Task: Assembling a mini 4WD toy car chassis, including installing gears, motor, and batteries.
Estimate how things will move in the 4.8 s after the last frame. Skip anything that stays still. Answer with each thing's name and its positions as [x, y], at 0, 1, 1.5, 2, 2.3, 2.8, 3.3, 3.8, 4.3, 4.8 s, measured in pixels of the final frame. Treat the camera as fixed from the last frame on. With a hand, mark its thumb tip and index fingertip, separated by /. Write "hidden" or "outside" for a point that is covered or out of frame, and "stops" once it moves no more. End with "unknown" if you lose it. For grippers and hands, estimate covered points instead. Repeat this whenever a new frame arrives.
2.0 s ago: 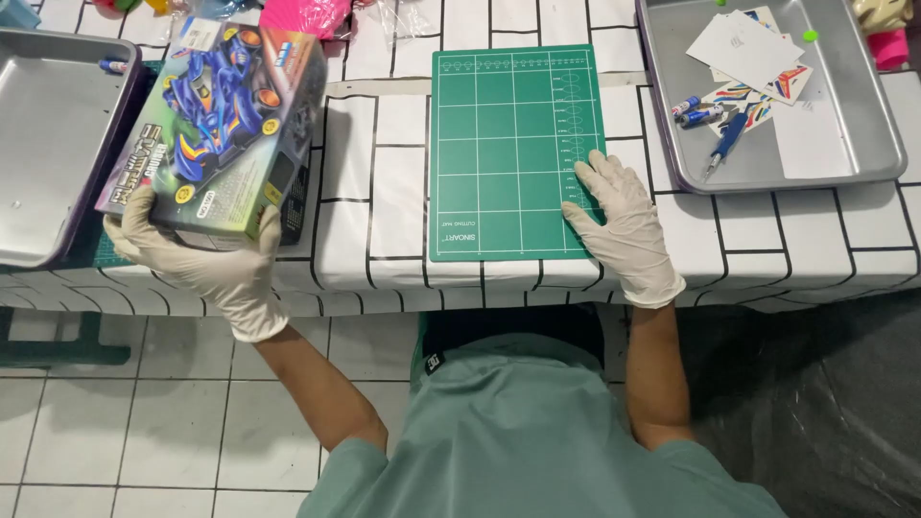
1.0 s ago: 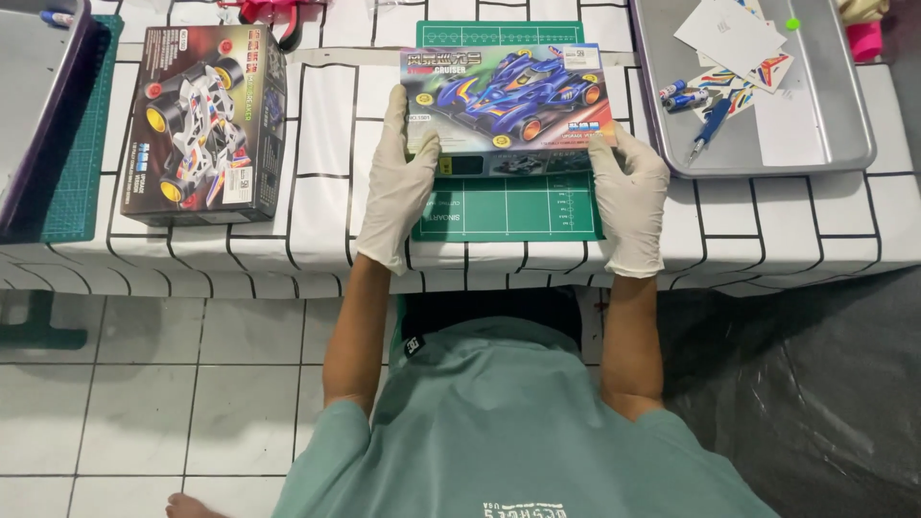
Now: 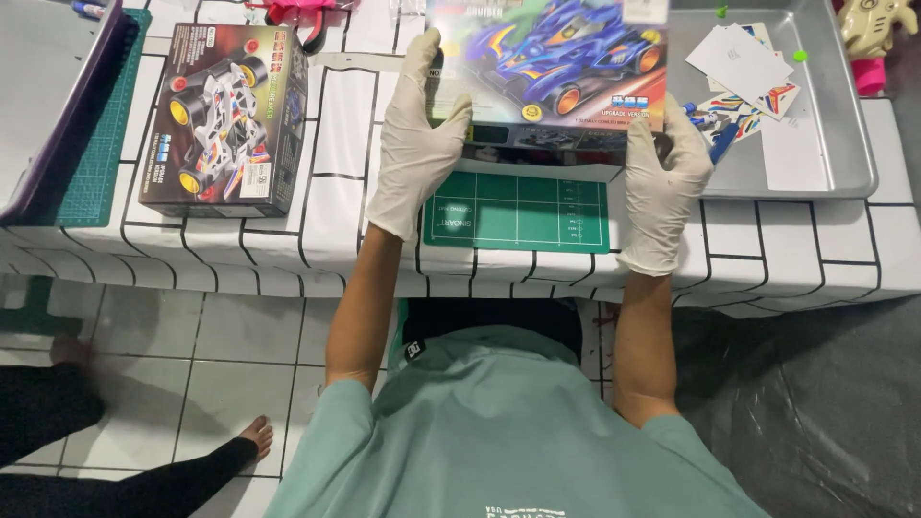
box lid with blue race car artwork: [547, 65] [422, 149] [440, 163] [445, 139] [527, 187] [524, 191] [600, 132] [889, 87] outside [902, 61]
grey cardboard box base: [544, 155] [580, 96] [618, 52] [574, 119] [529, 131] [532, 133] [633, 75] [835, 90] [826, 92] [800, 85]
left hand: [463, 102]/[430, 34] [293, 174]/[274, 140] [353, 186]/[323, 155] [467, 209]/[421, 135] [463, 200]/[425, 134] [449, 192]/[428, 143] [466, 200]/[432, 133] [461, 197]/[447, 153] stops
right hand: [637, 117]/[655, 87] [620, 143]/[607, 133] [729, 118]/[716, 66] [705, 136]/[688, 93] [636, 140]/[631, 123] [624, 155]/[621, 154] [719, 131]/[731, 101] [876, 130]/outside [893, 150]/outside [890, 83]/[888, 96]

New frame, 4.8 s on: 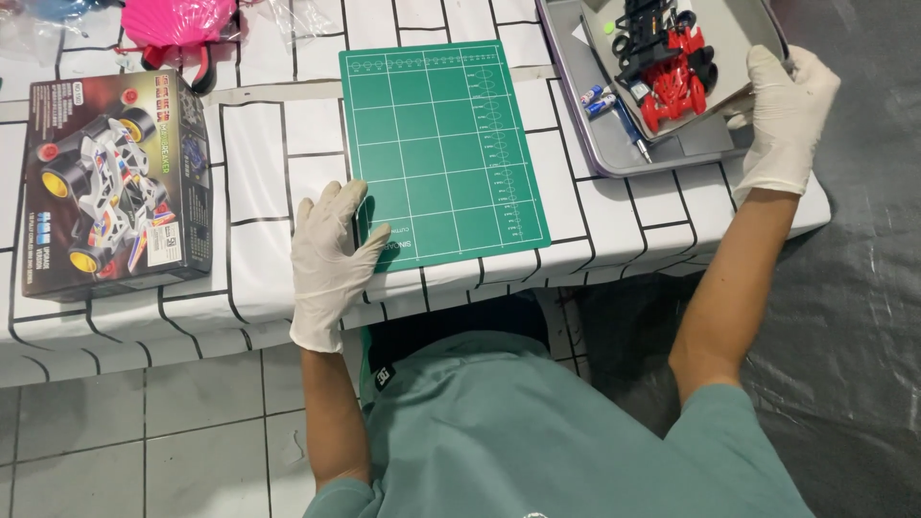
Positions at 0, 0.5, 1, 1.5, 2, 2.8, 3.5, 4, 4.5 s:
box lid with blue race car artwork: [763, 29] [767, 32] [744, 35] [729, 34] [760, 38] [466, 104] [440, 110] [345, 143] [304, 131]
grey cardboard box base: [684, 60] [717, 63] [701, 57] [685, 42] [730, 37] [468, 98] [441, 100] [346, 139] [306, 128]
blue and orange sticker sheet: hidden hidden [659, 46] [659, 46] [659, 46] [659, 46] [659, 46] [666, 37] [717, 49]
left hand: [390, 220]/[369, 183] [391, 223]/[367, 184] [391, 220]/[369, 184] [390, 224]/[364, 183] [389, 220]/[368, 183] [385, 222]/[321, 163] [366, 158]/[345, 146] [402, 236]/[400, 192] [376, 219]/[350, 209]
right hand: [757, 50]/[758, 61] [749, 53]/[767, 31] [726, 61]/[756, 27] [724, 76]/[768, 29] [760, 64]/[818, 42] [579, 68]/[576, 65] [692, 67]/[686, 62] [645, 91]/[672, 76] [732, 68]/[740, 57]

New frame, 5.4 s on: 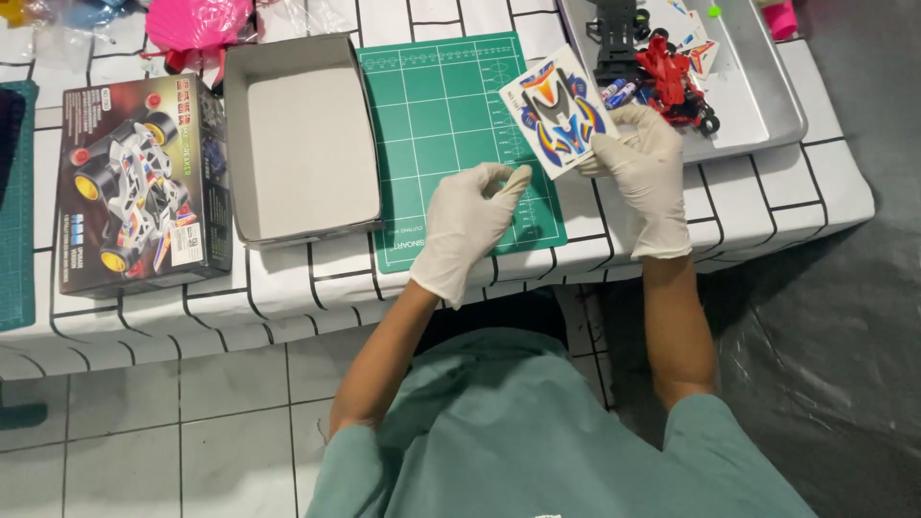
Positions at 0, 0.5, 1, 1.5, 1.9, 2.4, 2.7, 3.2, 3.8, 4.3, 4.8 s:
black toy car chassis: [616, 36] [616, 36] [616, 36] [616, 36] [621, 25] [484, 111] [447, 163] [465, 158] [469, 164] stops
red toy car body shell: [671, 79] [671, 79] [671, 79] [713, 44] [692, 53] [692, 53] [692, 53] [692, 53] [711, 32] [733, 33] [670, 54]
blue and orange sticker sheet: [558, 111] [403, 142] [313, 164] [297, 157] stops
left hand: [536, 176]/[518, 179] [398, 159]/[417, 168] [298, 171]/[288, 201] [375, 209]/[374, 194] [356, 201]/[356, 194] [430, 213]/[415, 189] [436, 195]/[429, 152] [440, 169]/[436, 146] [513, 223]/[441, 164] [478, 225]/[458, 171] [477, 225]/[441, 160]
right hand: [582, 135]/[598, 115] [615, 128]/[618, 114] [723, 83]/[711, 81] [681, 74]/[694, 87] [639, 63]/[642, 72] [539, 144]/[542, 151] [467, 236]/[471, 214] [575, 157]/[570, 114] [678, 74]/[728, 71] [717, 63]/[763, 54] [699, 68]/[680, 52]

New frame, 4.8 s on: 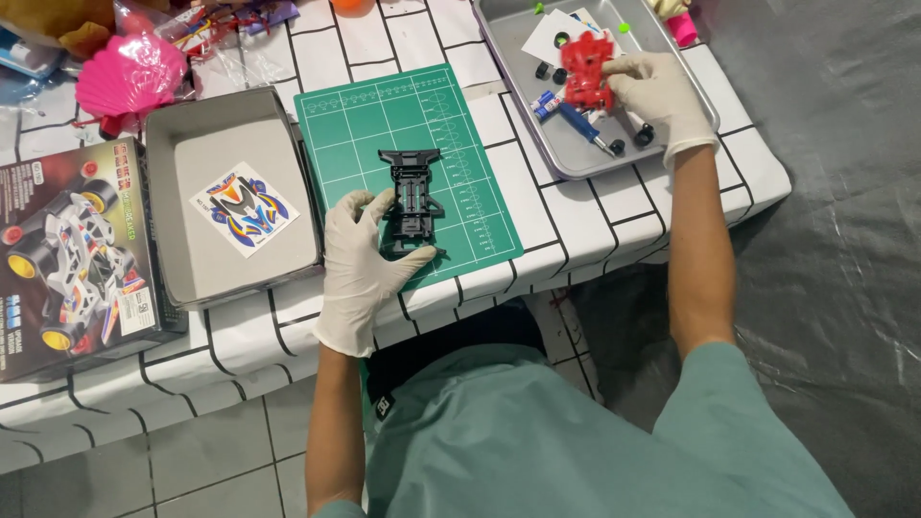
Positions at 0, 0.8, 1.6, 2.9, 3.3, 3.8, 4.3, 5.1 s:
black toy car chassis: [412, 201] [413, 199] [412, 199] [414, 198] [408, 199] [405, 205] [405, 210] [403, 230]
red toy car body shell: [586, 72] [579, 75] [567, 65] [637, 88] stops
small metal contact piece: hidden hidden hidden hidden [577, 17] [427, 113] [382, 183] [455, 73]
left hand: [432, 251]/[388, 193] [436, 250]/[400, 201] [434, 250]/[399, 200] [434, 250]/[400, 199] [435, 251]/[398, 199] [437, 256]/[394, 195] [435, 261]/[376, 183] [385, 232]/[437, 181]
right hand: [615, 82]/[596, 69] [668, 75]/[647, 50] [566, 97]/[578, 50] [575, 55]/[561, 59] [589, 30]/[581, 26] [435, 113]/[427, 106] [404, 193]/[359, 168] [472, 69]/[461, 43]

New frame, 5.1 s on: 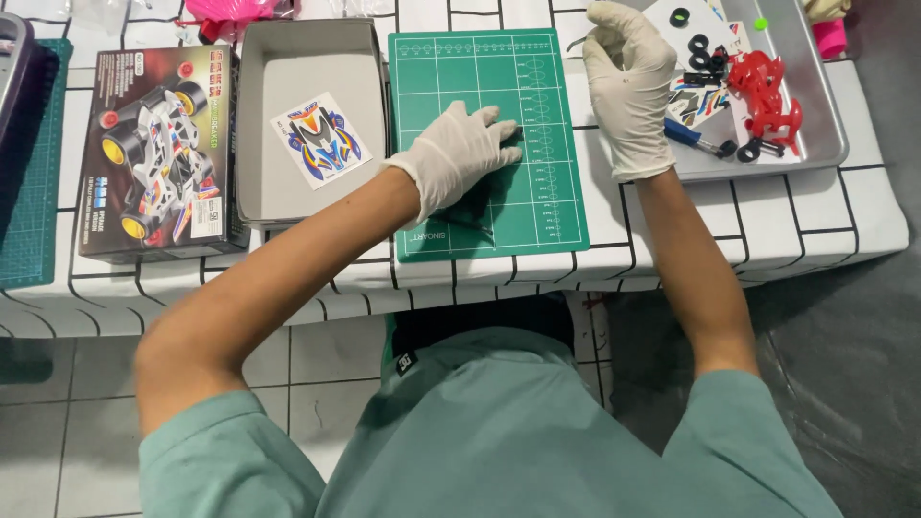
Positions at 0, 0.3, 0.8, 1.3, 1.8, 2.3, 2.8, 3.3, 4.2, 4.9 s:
black toy car chassis: [475, 199] [524, 135] [515, 138] [471, 175] stops
red toy car body shell: [764, 98] [764, 98] [764, 98] [764, 98] [764, 98] [764, 98] [764, 98] [762, 61] [670, 49] [670, 49]
small metal contact piece: [576, 42] [590, 35] [560, 67] [461, 132] [456, 133] [457, 142] [463, 143] [473, 152] stops
left hand: [455, 197]/[519, 155] [528, 181]/[467, 150] [553, 190]/[517, 142] [506, 224]/[443, 147] stops
right hand: [593, 40]/[591, 9] [605, 34]/[604, 5] [571, 61]/[573, 14] [475, 136]/[444, 99] [467, 144]/[442, 115] [493, 144]/[448, 117] [501, 139]/[455, 117] [750, 54]/[757, 25] [750, 99]/[738, 93] [738, 64]/[747, 63]

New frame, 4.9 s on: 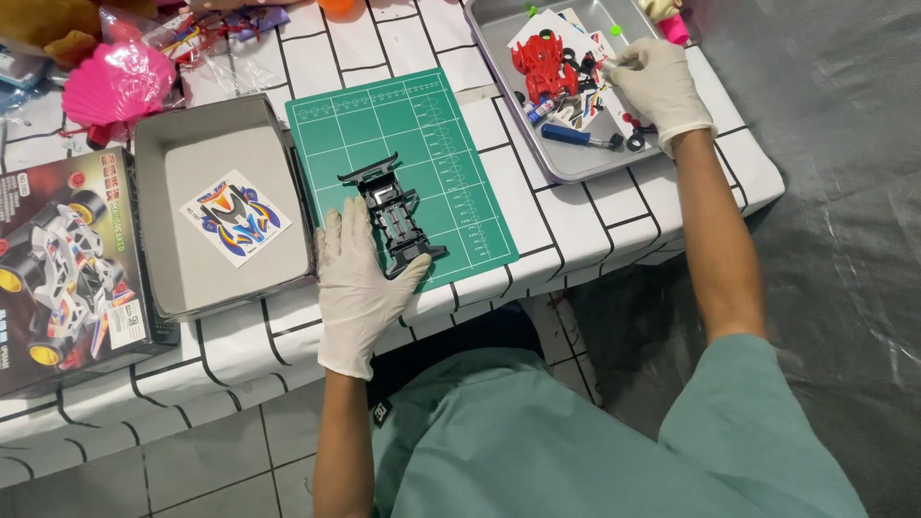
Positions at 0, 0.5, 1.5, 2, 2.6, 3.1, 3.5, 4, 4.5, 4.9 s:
right hand: [604, 69]/[611, 67] [598, 71]/[606, 62] [642, 80]/[622, 66] [601, 53]/[603, 41] [398, 188]/[387, 176] [398, 192]/[386, 182] [402, 202]/[393, 196] [411, 197]/[398, 200] [421, 192]/[401, 200] [425, 186]/[406, 196]

